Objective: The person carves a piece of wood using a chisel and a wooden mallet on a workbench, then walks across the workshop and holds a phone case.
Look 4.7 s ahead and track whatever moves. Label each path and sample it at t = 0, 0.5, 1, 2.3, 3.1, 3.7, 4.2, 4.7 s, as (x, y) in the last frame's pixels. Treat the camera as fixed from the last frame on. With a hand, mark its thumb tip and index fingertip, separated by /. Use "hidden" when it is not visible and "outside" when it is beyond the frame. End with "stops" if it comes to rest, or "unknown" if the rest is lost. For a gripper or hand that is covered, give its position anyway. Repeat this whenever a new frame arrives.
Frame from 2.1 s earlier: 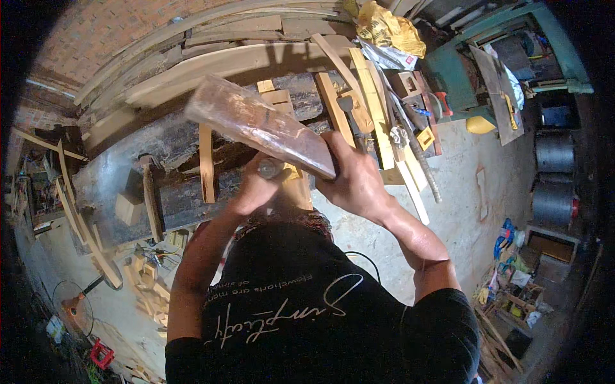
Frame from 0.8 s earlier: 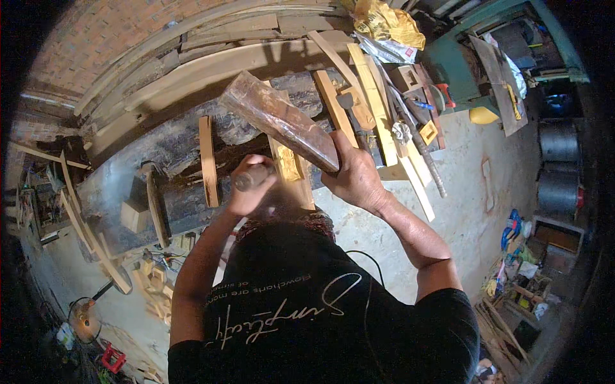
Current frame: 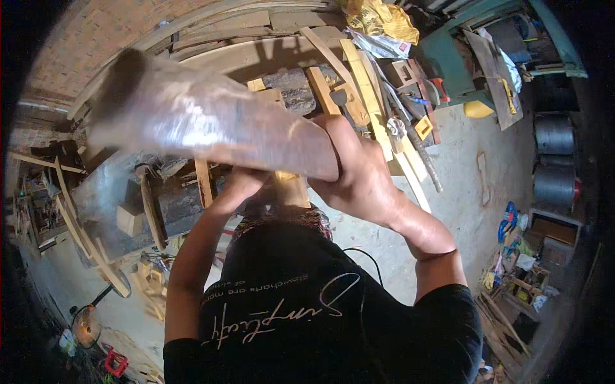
dark wooden mallet: (226, 125) (256, 152) (264, 144) (262, 109) (261, 115) (254, 114) (225, 155) (256, 160)
wood-handled chisel: hidden hidden (241, 165) (252, 161) (258, 166) (255, 163) hidden hidden
left hand: (272, 158)/(270, 145) (269, 163)/(272, 146) (262, 168)/(257, 156) (276, 166)/(271, 156) (280, 173)/(273, 153) (282, 167)/(277, 152) (270, 176)/(272, 156) (257, 170)/(262, 152)
right hand: (318, 170)/(322, 138) (307, 169)/(303, 138) (308, 173)/(305, 146) (328, 171)/(331, 132) (319, 171)/(327, 136) (319, 173)/(326, 137) (317, 175)/(321, 157) (307, 174)/(305, 147)

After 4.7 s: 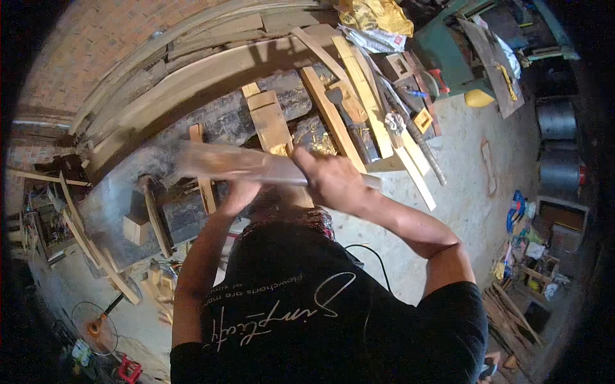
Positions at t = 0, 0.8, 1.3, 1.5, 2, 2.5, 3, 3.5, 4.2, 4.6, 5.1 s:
dark wooden mallet: (250, 166) (279, 114) (277, 121) (257, 114) (217, 160) (283, 134) (325, 130) (306, 139) (264, 170) (302, 157) (320, 175)
wood-handled chisel: hidden (274, 188) (249, 168) (256, 164) (246, 162) (236, 159) (244, 160) (254, 162) (240, 170) (232, 175) (267, 159)
left hand: (255, 174)/(260, 156) (290, 187)/(287, 183) (272, 173)/(268, 163) (277, 170)/(272, 159) (263, 168)/(265, 157) (262, 163)/(258, 156) (268, 164)/(263, 155) (274, 170)/(270, 161) (266, 173)/(262, 160) (256, 171)/(251, 164) (287, 164)/(279, 156)
right hand: (302, 177)/(297, 149) (319, 164)/(324, 134) (319, 168)/(323, 141) (320, 172)/(324, 139) (305, 171)/(304, 149) (323, 170)/(323, 146) (337, 183)/(350, 160) (340, 189)/(350, 162) (317, 184)/(311, 166) (328, 191)/(330, 168) (330, 214)/(342, 197)

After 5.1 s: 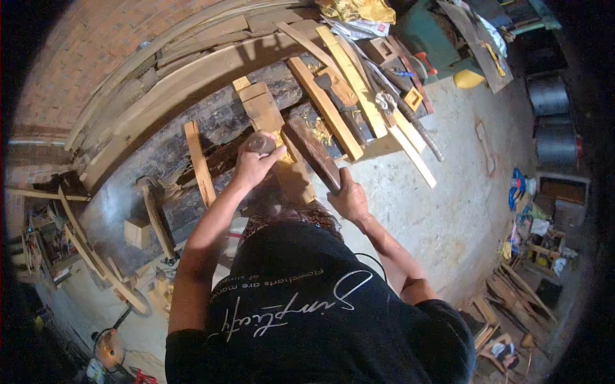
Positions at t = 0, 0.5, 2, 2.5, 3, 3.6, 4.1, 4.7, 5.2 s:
dark wooden mallet: (316, 156) (327, 174) (319, 139) (319, 139) (319, 139) (319, 139) hidden hidden hidden
wood-handled chisel: (262, 144) (280, 147) hidden hidden hidden hidden hidden hidden hidden
left hand: (282, 147)/(274, 141) (294, 154)/(285, 149) (312, 207)/(311, 196) (316, 271)/(314, 266) outside outside outside outside outside
right hand: (330, 196)/(341, 179) (324, 205)/(340, 192) (369, 236)/(363, 227) (367, 226)/(364, 221) (374, 237)/(369, 228) (359, 270)/(351, 259) (341, 295)/(337, 288) (296, 343)/(292, 339) (310, 366)/(306, 363)

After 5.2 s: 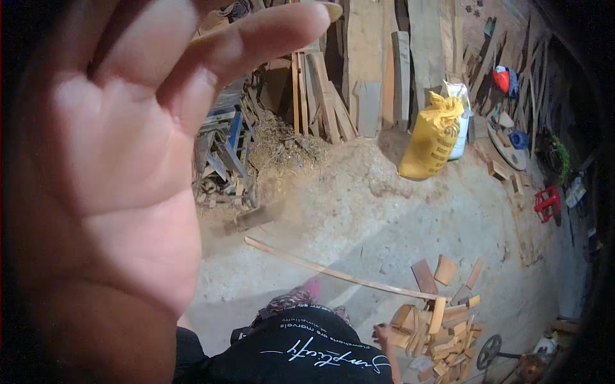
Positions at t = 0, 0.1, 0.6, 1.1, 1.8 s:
left hand: (82, 297)/(125, 81) (94, 184)/(154, 50) (210, 31)/(223, 12) (246, 17)/(245, 14) (262, 82)/(258, 79)
right hand: (373, 326)/(375, 326) (361, 325)/(362, 326) (366, 282)/(369, 287) (355, 220)/(359, 222) (320, 202)/(324, 211)

